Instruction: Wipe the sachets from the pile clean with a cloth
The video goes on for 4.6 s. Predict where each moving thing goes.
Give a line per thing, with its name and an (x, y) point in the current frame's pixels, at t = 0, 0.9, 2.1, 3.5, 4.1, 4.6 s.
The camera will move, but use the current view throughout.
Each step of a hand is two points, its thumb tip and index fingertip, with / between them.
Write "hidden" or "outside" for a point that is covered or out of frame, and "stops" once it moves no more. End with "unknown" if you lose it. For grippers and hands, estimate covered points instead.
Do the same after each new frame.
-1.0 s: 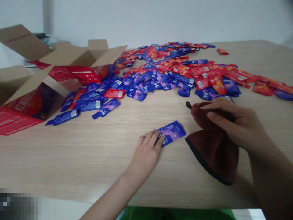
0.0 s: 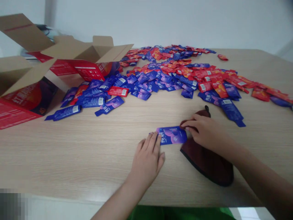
brown cloth with black trim: (207, 154) (183, 153) (192, 149) (215, 154) (210, 145) (177, 129)
blue sachet: (170, 136) (165, 137) (169, 134) (173, 133) (172, 120) (164, 119)
left hand: (163, 153)/(162, 136) (164, 153)/(161, 137) (164, 150)/(162, 135) (164, 142)/(162, 131) (162, 118)/(162, 113) (158, 133)/(162, 123)
right hand: (185, 127)/(179, 128) (168, 135)/(163, 136) (179, 133)/(173, 133) (200, 134)/(193, 135) (202, 126)/(198, 125) (170, 114)/(164, 111)

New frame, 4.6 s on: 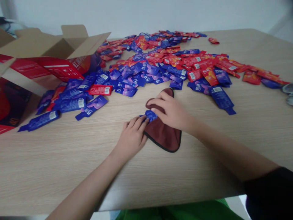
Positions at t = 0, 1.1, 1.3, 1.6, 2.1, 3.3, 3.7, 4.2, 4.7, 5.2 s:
brown cloth with black trim: (164, 125) (182, 133) (190, 134) (171, 136) (192, 135) (177, 137) (140, 128) (143, 131) (204, 136) (220, 140)
blue sachet: (151, 116) (156, 120) (158, 121) (153, 121) (159, 121) (154, 115) (112, 112) (97, 105) stops
blue sachet: (202, 88) (202, 88) (202, 88) (202, 88) (202, 88) (202, 88) (202, 88) (202, 88) (202, 88) (195, 95)
left hand: (146, 131)/(149, 120) (145, 133)/(151, 123) (146, 134)/(151, 123) (146, 133)/(152, 123) (147, 132)/(151, 124) (151, 118)/(147, 122) (103, 112)/(102, 118) (112, 110)/(110, 103) (173, 96)/(180, 90) (193, 107)/(196, 96)
right hand: (155, 110)/(150, 108) (166, 118)/(164, 116) (174, 116)/(171, 116) (155, 120)/(153, 119) (175, 117)/(171, 118) (163, 117)/(158, 116) (126, 111)/(122, 112) (131, 115)/(127, 116) (194, 114)/(189, 113) (208, 118)/(202, 117)

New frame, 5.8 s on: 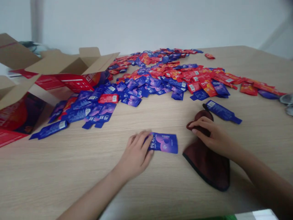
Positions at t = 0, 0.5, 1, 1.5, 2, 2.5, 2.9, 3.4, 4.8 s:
brown cloth with black trim: (207, 154) (170, 157) (194, 155) (194, 158) (180, 162) (170, 162) (195, 165) (176, 167) (191, 160)
blue sachet: (163, 143) (156, 148) (164, 141) (164, 142) (159, 143) (154, 147) (162, 143) (155, 144) (160, 140)
left hand: (150, 150)/(154, 136) (152, 156)/(152, 143) (155, 152)/(153, 141) (155, 152)/(154, 139) (151, 156)/(154, 145) (146, 165)/(153, 151) (145, 166)/(153, 152) (151, 167)/(155, 153) (152, 166)/(154, 153)
right hand: (194, 130)/(189, 128) (153, 138)/(152, 138) (176, 132)/(172, 133) (179, 135)/(175, 136) (166, 140)/(161, 139) (157, 140)/(152, 139) (179, 141)/(174, 141) (159, 147)/(157, 148) (174, 141)/(169, 140)

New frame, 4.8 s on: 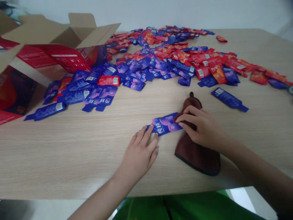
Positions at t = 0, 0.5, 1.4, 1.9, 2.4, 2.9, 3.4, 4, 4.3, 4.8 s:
brown cloth with black trim: (197, 143) (204, 145) (179, 145) (198, 141) (206, 147) (204, 140) (180, 128) (188, 123) (177, 139) (181, 140)
blue sachet: (165, 124) (165, 123) (161, 126) (167, 123) (167, 122) (161, 114) (161, 118) (164, 119) (160, 121) (162, 120)
left hand: (156, 148)/(158, 136) (156, 147)/(158, 136) (156, 148)/(159, 136) (157, 147)/(159, 135) (159, 141)/(159, 129) (152, 116)/(151, 121) (158, 144)/(157, 130) (158, 142)/(157, 127) stops
right hand: (180, 125)/(175, 125) (187, 123)/(183, 124) (169, 125)/(162, 120) (184, 121)/(177, 118) (191, 124)/(183, 123) (196, 116)/(188, 113) (169, 108)/(162, 106) (176, 108)/(170, 109) (163, 123)/(158, 123) (168, 123)/(164, 124)

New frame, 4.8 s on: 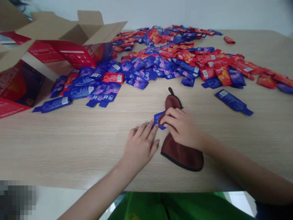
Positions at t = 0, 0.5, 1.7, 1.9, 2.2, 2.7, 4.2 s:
brown cloth with black trim: (181, 141) (196, 132) (191, 132) (179, 138) (193, 134) (191, 133) (159, 128)
blue sachet: (163, 119) (167, 117) (167, 118) (163, 119) (167, 117) (167, 117) (112, 99)
left hand: (158, 141)/(159, 126) (157, 140)/(158, 126) (157, 140)/(159, 126) (157, 140)/(159, 126) (157, 139)/(158, 125) (158, 140)/(158, 125) (108, 108)/(113, 97)
right hand: (169, 123)/(164, 123) (181, 113)/(176, 114) (179, 112)/(174, 109) (167, 120)/(162, 117) (181, 114)/(175, 112) (179, 114)/(173, 113) (147, 111)/(142, 112)

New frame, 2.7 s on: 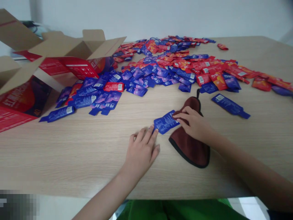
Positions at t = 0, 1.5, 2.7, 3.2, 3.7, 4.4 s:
brown cloth with black trim: (190, 137) (159, 133) (203, 132) (179, 133) (204, 139) (198, 136)
blue sachet: (166, 122) (113, 106) (109, 110) stops
blue sachet: hidden hidden (183, 118) (167, 120) (175, 121) (174, 121)
left hand: (158, 145)/(158, 130) (110, 115)/(114, 105) (181, 129)/(182, 114) (162, 137)/(162, 123) (164, 139)/(164, 124) (167, 142)/(164, 125)
right hand: (178, 119)/(172, 118) (146, 117)/(142, 118) (191, 113)/(186, 112) (167, 118)/(162, 115) (192, 119)/(186, 117) (187, 117)/(184, 116)

